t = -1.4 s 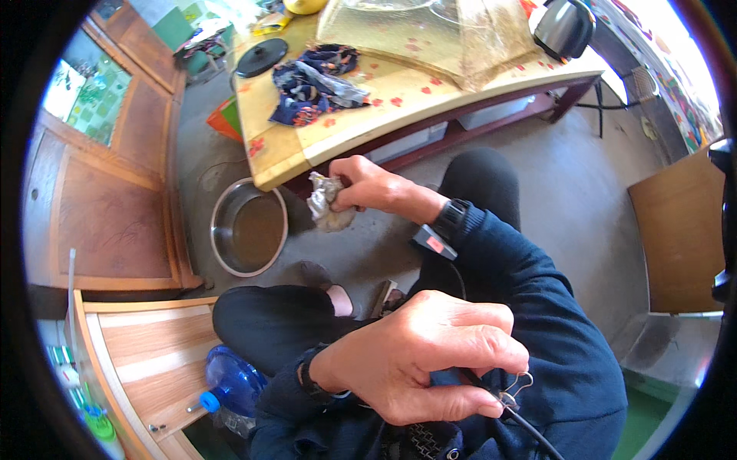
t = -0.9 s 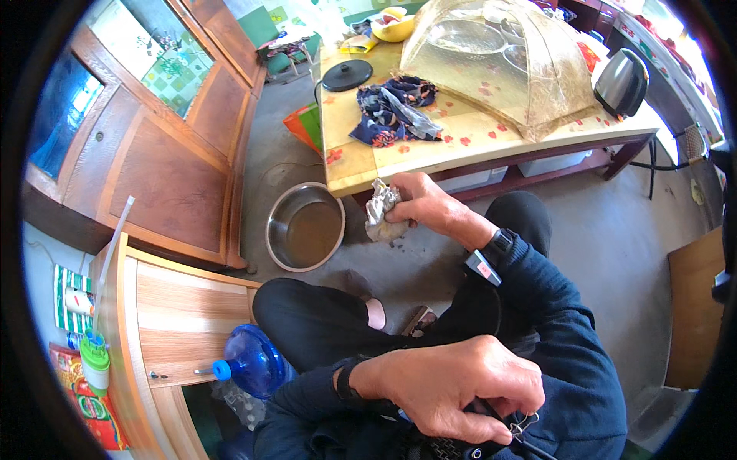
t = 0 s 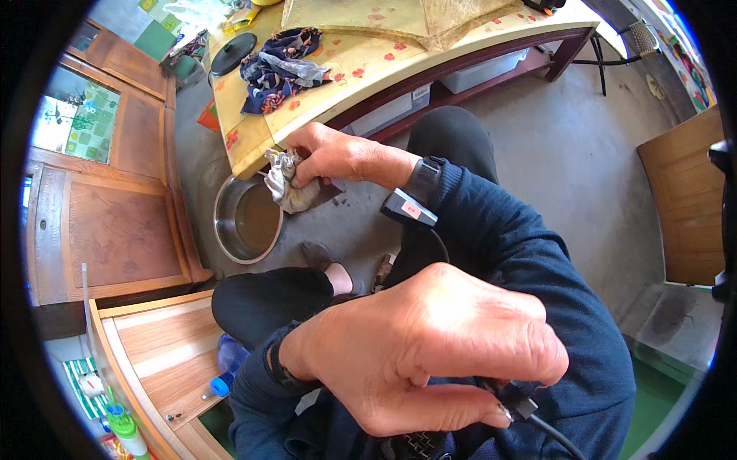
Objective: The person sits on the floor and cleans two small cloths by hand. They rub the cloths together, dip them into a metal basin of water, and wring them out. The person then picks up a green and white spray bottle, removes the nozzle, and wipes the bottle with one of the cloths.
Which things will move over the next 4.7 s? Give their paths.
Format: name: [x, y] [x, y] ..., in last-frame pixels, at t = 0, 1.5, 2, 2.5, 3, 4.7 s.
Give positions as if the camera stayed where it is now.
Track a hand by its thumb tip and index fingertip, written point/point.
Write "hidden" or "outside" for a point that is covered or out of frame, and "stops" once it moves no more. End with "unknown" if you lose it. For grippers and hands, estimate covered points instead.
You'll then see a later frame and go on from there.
crumpled grey-white rag: [290, 182] [294, 185] [295, 188] [295, 187] [319, 133] [317, 120]
left hand: [492, 420]/[541, 380] [490, 412]/[534, 395] [504, 447]/[550, 415] [519, 453]/[561, 430] [460, 400]/[493, 341] [498, 419]/[540, 385]
right hand: [297, 186]/[296, 172] [298, 189]/[297, 175] [300, 192]/[298, 177] [305, 190]/[302, 175] [324, 137]/[324, 126] [325, 124]/[328, 113]

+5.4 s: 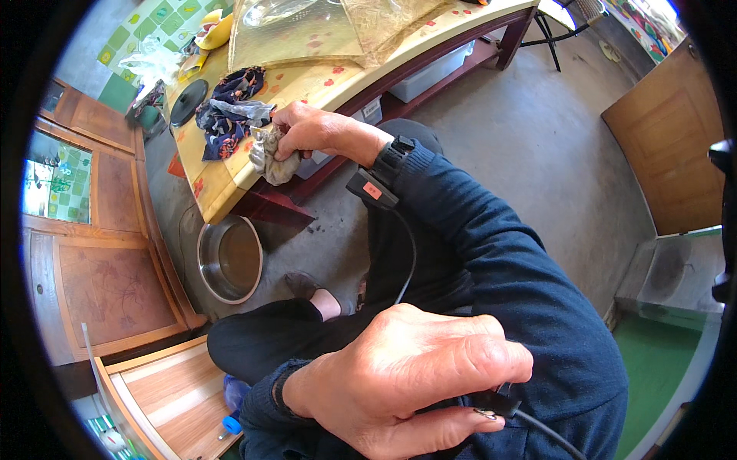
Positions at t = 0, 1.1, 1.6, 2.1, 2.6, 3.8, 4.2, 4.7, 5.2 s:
crumpled grey-white rag: [273, 155] [271, 156] [272, 157] [272, 158] [271, 159] [283, 156] [281, 167] [299, 133] [317, 97]
navy floral cloth: [231, 112] [231, 112] [231, 112] [231, 112] [231, 112] [231, 112] [231, 112] [244, 109] [218, 152]
left hand: [485, 417]/[520, 379] [511, 410]/[529, 396] [518, 432]/[532, 415] [525, 438]/[535, 424] [533, 419]/[545, 407] outside [267, 255]/[248, 223] [248, 118]/[238, 104] [205, 165]/[203, 163]
right hand: [279, 158]/[280, 147] [277, 160]/[277, 147] [276, 160]/[277, 147] [277, 162]/[278, 148] [275, 160]/[275, 148] [290, 156]/[281, 148] [289, 171]/[280, 160] [307, 134]/[305, 122] [322, 100]/[316, 87]

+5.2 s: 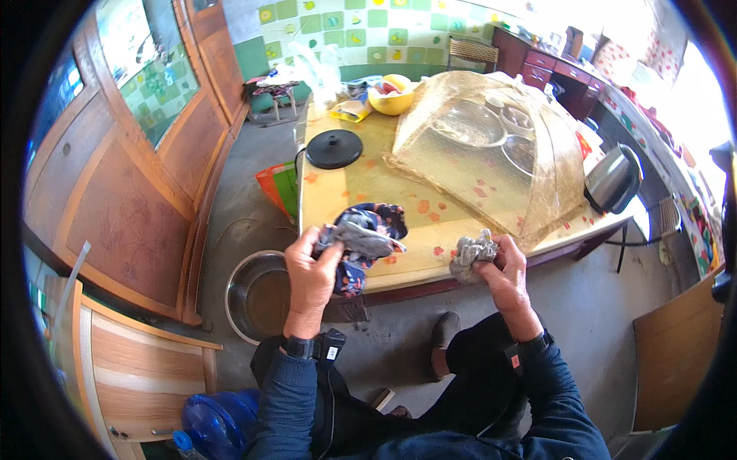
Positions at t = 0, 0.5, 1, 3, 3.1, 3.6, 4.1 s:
crumpled grey-white rag: [472, 255] [375, 194] [367, 264] [306, 199] [308, 222] [343, 257] [361, 194]
navy floral cloth: [360, 242] [273, 252] [251, 263] [238, 266] [240, 266] [240, 272] [248, 268]
left hand: [339, 243]/[338, 238] [248, 248]/[252, 238] [225, 255]/[233, 244] [219, 264]/[222, 254] [218, 263]/[222, 254] [214, 266]/[225, 254] [218, 264]/[229, 250]
right hand: [475, 262]/[476, 245] [388, 188]/[378, 182] [382, 253]/[366, 250] [308, 194]/[304, 189] [312, 213]/[307, 206] [355, 248]/[343, 240] [368, 190]/[366, 184]

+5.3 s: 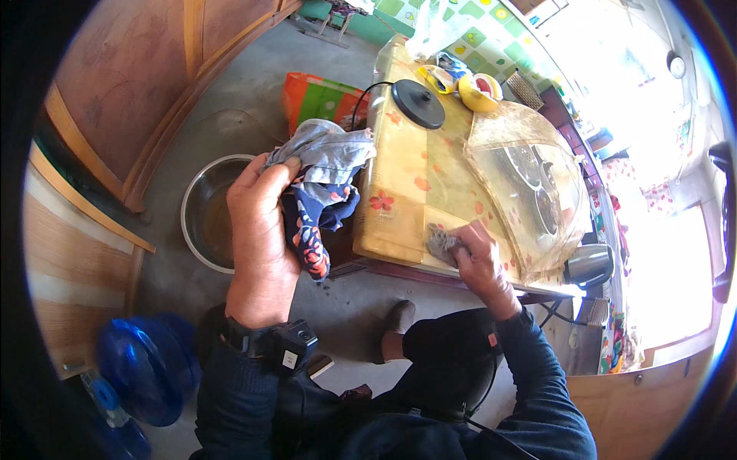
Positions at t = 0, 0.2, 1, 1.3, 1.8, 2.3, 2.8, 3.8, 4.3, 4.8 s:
crumpled grey-white rag: [444, 246] [410, 251] [386, 190] [411, 189] [423, 241] [443, 245] [467, 238] [465, 247] [393, 233] [371, 167]
navy floral cloth: [322, 184] [322, 184] [329, 183] [343, 186] [362, 186] [358, 177] [401, 160] [449, 182] stops
left hand: [283, 158]/[305, 153] [280, 157]/[301, 155] [300, 162]/[308, 160] [315, 168]/[318, 165] [362, 166]/[363, 160] [372, 150]/[372, 147] [435, 141]/[428, 126] [467, 257]/[471, 227] [395, 234]/[395, 212] [370, 165]/[371, 153]
right hand: [458, 248]/[456, 236] [428, 255]/[417, 244] [399, 181]/[392, 172] [426, 189]/[426, 184] [431, 242]/[432, 229] [450, 245]/[451, 232] [474, 246]/[467, 232] [461, 251]/[465, 235] [429, 259]/[439, 238] [425, 258]/[435, 241]

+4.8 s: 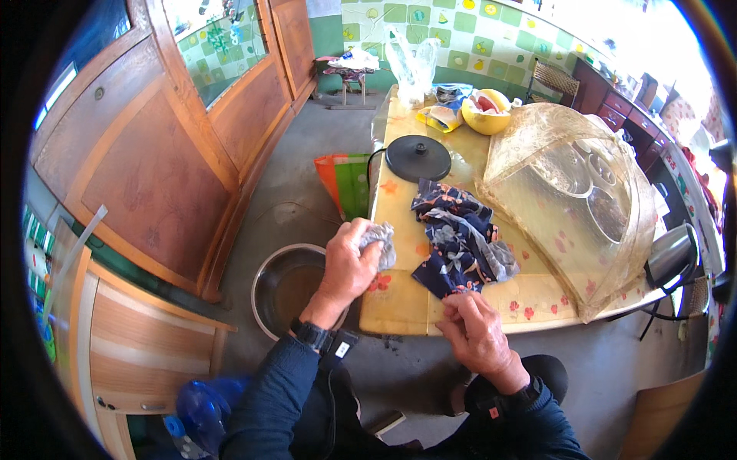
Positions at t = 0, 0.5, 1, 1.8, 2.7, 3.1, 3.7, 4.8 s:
crumpled grey-white rag: [378, 244] [370, 184] [364, 297] [377, 209] [402, 295] [394, 301] [396, 287] [331, 286]
left hand: [375, 242]/[374, 231] [370, 182]/[367, 182] [363, 296]/[368, 293] [378, 208]/[381, 204] [397, 297]/[396, 294] [393, 299]/[393, 296] [393, 284]/[393, 286] [329, 276]/[337, 282]
right hand: [444, 324]/[448, 307] [445, 322]/[448, 307] [450, 310]/[453, 296] [462, 312]/[464, 299] [476, 298]/[479, 288] [480, 303]/[483, 292] [485, 306]/[487, 296] [461, 296]/[466, 293]

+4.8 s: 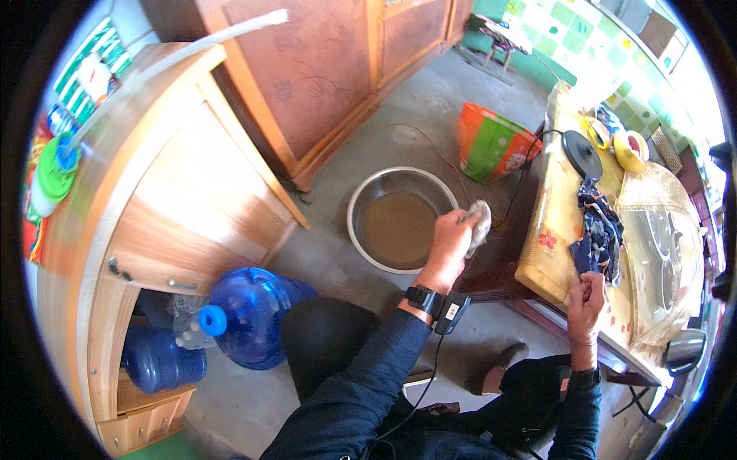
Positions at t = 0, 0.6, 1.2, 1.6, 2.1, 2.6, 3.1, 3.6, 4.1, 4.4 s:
crumpled grey-white rag: [477, 224] [422, 224] [385, 221] [399, 228] [396, 239] [449, 272] [472, 273] [470, 280] [473, 283] [472, 285]
left hand: [480, 214]/[484, 223] [407, 210]/[422, 207] [369, 207]/[387, 195] [377, 212]/[402, 205] [383, 225]/[402, 218] [445, 277]/[438, 258] [237, 300]/[216, 286] [238, 310]/[222, 298] [240, 324]/[221, 312] [238, 346]/[217, 341]
right hand: [576, 283]/[582, 283] [588, 264]/[591, 270] [581, 278]/[585, 283] [575, 283]/[581, 285] [576, 280]/[579, 283] [455, 306]/[458, 258] [483, 255]/[467, 250] [480, 261]/[465, 259] [483, 264]/[469, 262] [482, 267]/[468, 265]

